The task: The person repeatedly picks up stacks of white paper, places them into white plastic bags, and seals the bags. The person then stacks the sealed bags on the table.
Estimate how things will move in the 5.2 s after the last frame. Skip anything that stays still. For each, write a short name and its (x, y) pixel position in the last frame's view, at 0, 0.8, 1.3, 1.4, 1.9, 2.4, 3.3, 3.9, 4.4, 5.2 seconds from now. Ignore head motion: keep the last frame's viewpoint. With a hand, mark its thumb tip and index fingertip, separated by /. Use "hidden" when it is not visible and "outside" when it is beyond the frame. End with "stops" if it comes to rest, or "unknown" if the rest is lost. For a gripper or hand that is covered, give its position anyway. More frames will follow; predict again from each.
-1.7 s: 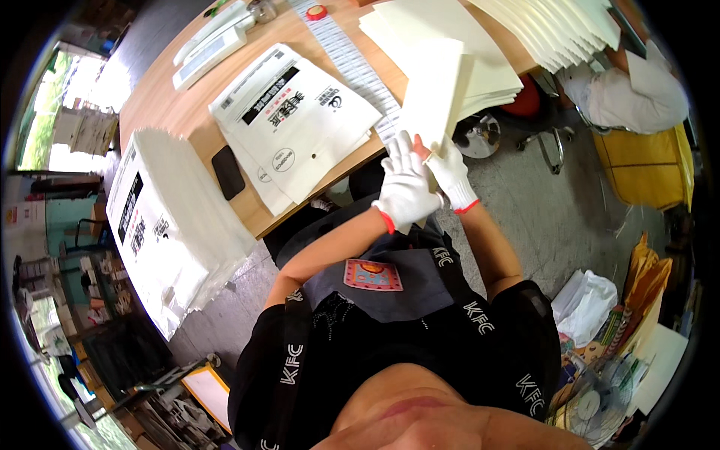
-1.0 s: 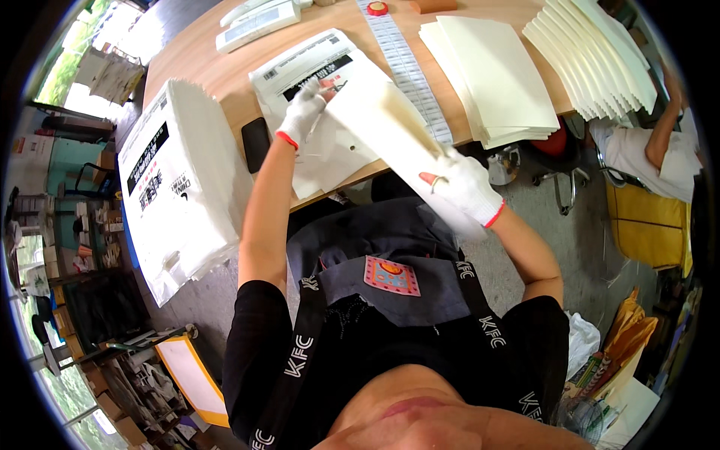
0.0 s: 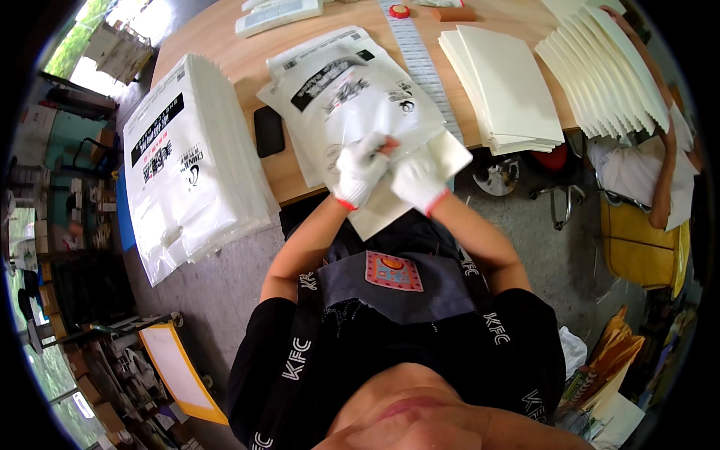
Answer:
white printed plastic bag: (360, 107) (366, 196) (367, 136) (367, 136) (367, 136) (367, 136) (349, 166) (344, 164) (319, 166) (188, 152)
long strip of barcode labels: (421, 62) (421, 62) (421, 62) (421, 62) (421, 62) (440, 119) (426, 72) stops
left hand: (385, 155)/(393, 145) (336, 295)/(328, 298) (330, 254)/(327, 250) (329, 257)/(326, 254) (427, 192)/(430, 188) (446, 184)/(450, 184) (341, 254)/(344, 255) (341, 248)/(347, 252) (308, 219)/(306, 220) (177, 260)/(173, 254)
right hand: (395, 185)/(397, 176) (435, 269)/(446, 255) (429, 234)/(434, 237) (452, 207)/(451, 208) (472, 189)/(472, 170) (469, 196)/(475, 190) (323, 127)/(324, 130) (309, 108)/(311, 102) (416, 204)/(409, 204) (251, 150)/(263, 163)

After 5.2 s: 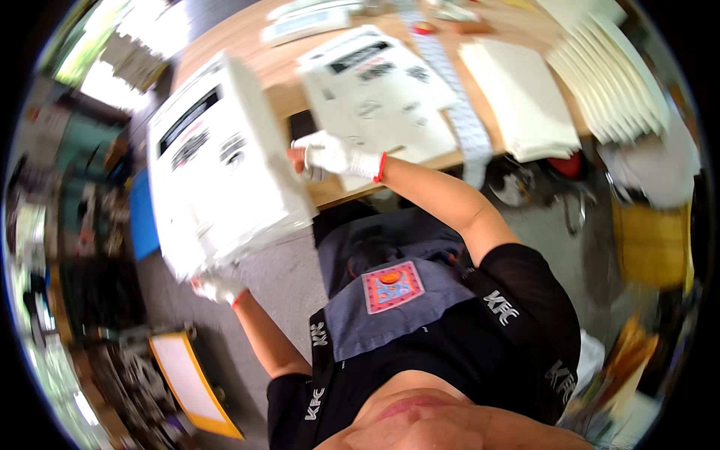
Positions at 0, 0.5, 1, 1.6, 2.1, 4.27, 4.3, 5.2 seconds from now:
stack of cream paper sheets: hidden (523, 97) (511, 137) (501, 149) (503, 160) hidden hidden hidden
white printed plastic bag: (377, 81) (377, 81) (377, 81) (377, 81) (379, 105) (396, 172) (395, 168) (387, 158)
left hand: (200, 274)/(196, 268) (370, 211)/(372, 203) (483, 146)/(486, 148) (493, 204)/(490, 164) (398, 143)/(394, 139) (371, 265)/(364, 265) (368, 256)/(362, 257) (453, 209)/(451, 216)
right hand: (293, 154)/(303, 169) (511, 136)/(522, 128) (488, 196)/(494, 180) (493, 170)/(491, 169) (515, 183)/(507, 173) (464, 235)/(468, 237) (463, 219)/(466, 223) (441, 179)/(438, 189)

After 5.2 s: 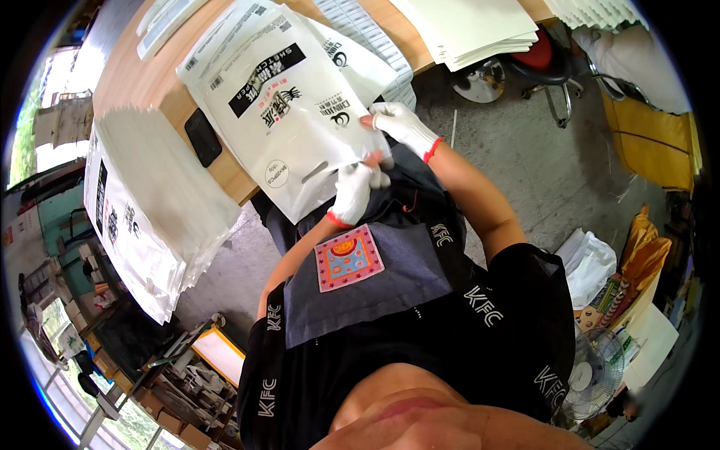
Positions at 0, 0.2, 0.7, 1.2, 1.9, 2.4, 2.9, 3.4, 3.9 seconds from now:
white printed plastic bag: (290, 118) (283, 109) (283, 109) (283, 109) (283, 109) (289, 99) (324, 129) (323, 121) (290, 118)
long strip of barcode labels: (371, 39) (371, 39) (368, 37) (344, 24) outside outside stops
left hand: (378, 156)/(379, 163) (389, 194)/(384, 192) (392, 139)/(392, 135) (408, 122)/(411, 126) (406, 117)/(414, 119) (291, 189)/(292, 183) (346, 215)/(346, 213) (336, 208)/(349, 215) (261, 204)/(272, 201)
right hand: (364, 117)/(367, 127) (397, 95)/(393, 107) (437, 121)/(429, 99) (443, 134)/(449, 123) (444, 123)/(445, 117) (356, 127)/(353, 122) (260, 99)/(259, 103) (246, 83)/(249, 71) (392, 128)/(383, 128)

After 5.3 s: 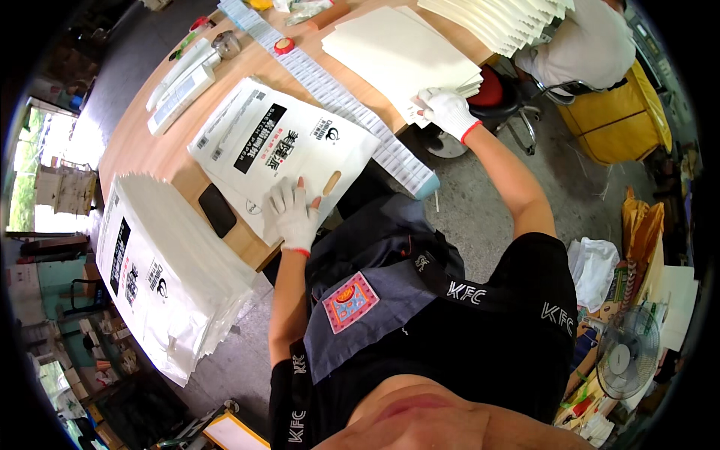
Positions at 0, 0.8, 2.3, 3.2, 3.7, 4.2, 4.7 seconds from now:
stack of cream paper sheets: (399, 58) (376, 148) (364, 209) (340, 275) hidden hidden hidden
white printed plastic bag: (287, 155) (287, 155) (260, 175) (296, 208) (313, 242) (285, 205) (290, 209)
left hand: (314, 201)/(301, 183) (336, 161)/(339, 157) (341, 188)/(347, 175) (295, 285)/(289, 288) (332, 337)/(326, 332) (311, 311)/(307, 314) (351, 253)/(350, 239)
right hand: (422, 111)/(424, 97) (430, 135)/(419, 130) (330, 163)/(330, 174) (376, 227)/(376, 209) (422, 297)/(426, 282) (377, 217)/(382, 217) (400, 224)/(394, 228)

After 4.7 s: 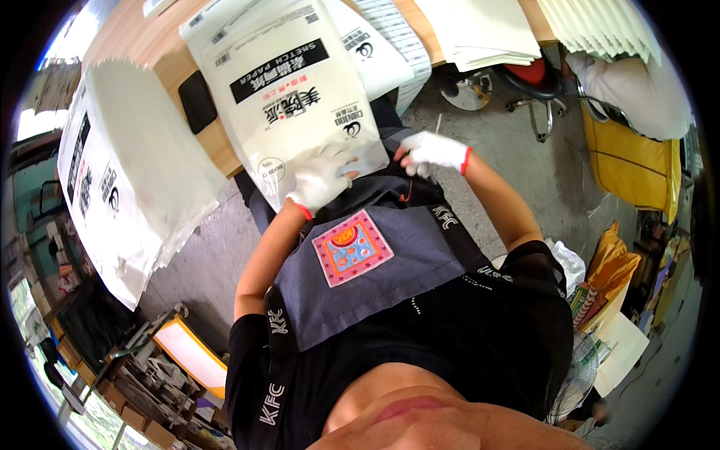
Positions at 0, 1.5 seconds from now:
left hand: (352, 173)/(355, 158) (278, 176)/(271, 175)
right hand: (411, 157)/(401, 159) (268, 41)/(268, 44)

